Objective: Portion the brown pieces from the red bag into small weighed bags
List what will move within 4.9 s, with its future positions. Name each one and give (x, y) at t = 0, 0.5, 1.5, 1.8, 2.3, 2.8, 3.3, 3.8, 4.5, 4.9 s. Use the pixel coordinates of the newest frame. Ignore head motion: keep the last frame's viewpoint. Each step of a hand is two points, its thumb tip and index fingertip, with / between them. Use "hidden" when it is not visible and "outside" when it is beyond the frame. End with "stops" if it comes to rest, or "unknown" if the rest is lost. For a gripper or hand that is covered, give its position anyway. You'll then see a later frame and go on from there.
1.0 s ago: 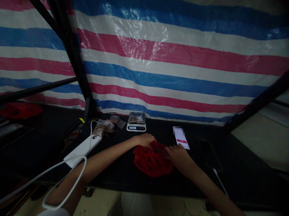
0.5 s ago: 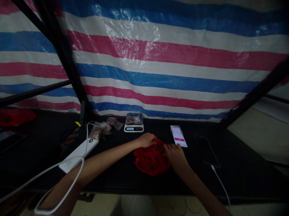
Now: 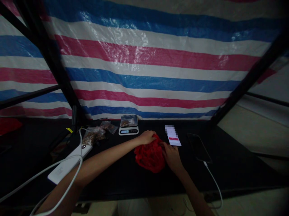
red plastic bag: (150, 155) (146, 154) (144, 156) (144, 156) (144, 156) (144, 156) (144, 156) (151, 159) (150, 152) (148, 150)
small clear plastic scoop cup: (161, 146) (158, 145) (142, 115) (136, 110) (132, 109) (136, 132) (160, 151) (163, 150) (160, 145) (159, 144)
left hand: (156, 138)/(156, 138) (150, 140)/(151, 139) (134, 123)/(132, 120) (133, 117)/(134, 115) (132, 115)/(133, 113) (133, 123)/(132, 120) (154, 148)/(159, 137) (152, 138)/(152, 141) (155, 131)/(156, 133) (152, 130)/(153, 131)
right hand: (163, 149)/(160, 145) (162, 147)/(160, 143) (144, 116)/(143, 114) (137, 111)/(137, 108) (133, 110)/(131, 107) (139, 134)/(136, 128) (160, 154)/(158, 149) (163, 152)/(163, 147) (159, 147)/(160, 144) (159, 147)/(160, 142)

